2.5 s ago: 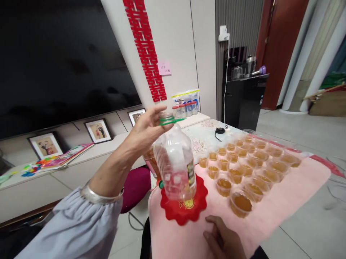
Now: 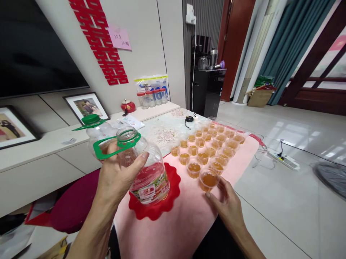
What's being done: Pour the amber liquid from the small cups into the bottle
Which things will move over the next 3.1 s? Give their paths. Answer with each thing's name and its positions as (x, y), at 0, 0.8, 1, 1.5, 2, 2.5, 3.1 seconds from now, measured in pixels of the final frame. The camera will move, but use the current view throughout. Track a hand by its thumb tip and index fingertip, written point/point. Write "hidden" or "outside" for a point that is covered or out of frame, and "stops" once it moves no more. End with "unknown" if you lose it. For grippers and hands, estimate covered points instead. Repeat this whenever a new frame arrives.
small clear cup of amber liquid: (209, 180) (210, 182) (212, 185) (191, 162) (148, 123) (141, 118) (134, 116)
right hand: (208, 190)/(216, 176) (203, 183)/(210, 172) (206, 188)/(211, 175) (187, 167)/(189, 149) (147, 135)/(154, 118) (141, 130)/(146, 114) (137, 127)/(141, 111)

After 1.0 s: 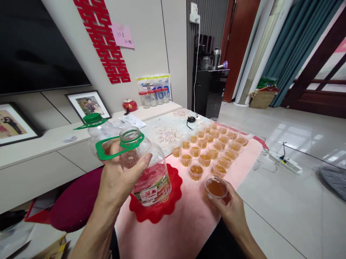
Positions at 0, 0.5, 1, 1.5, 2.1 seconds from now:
small clear cup of amber liquid: (216, 189) (196, 165) (153, 124) (145, 119) (138, 116)
right hand: (209, 192)/(214, 178) (191, 170)/(194, 151) (151, 136)/(158, 118) (145, 131)/(150, 114) (142, 128)/(145, 112)

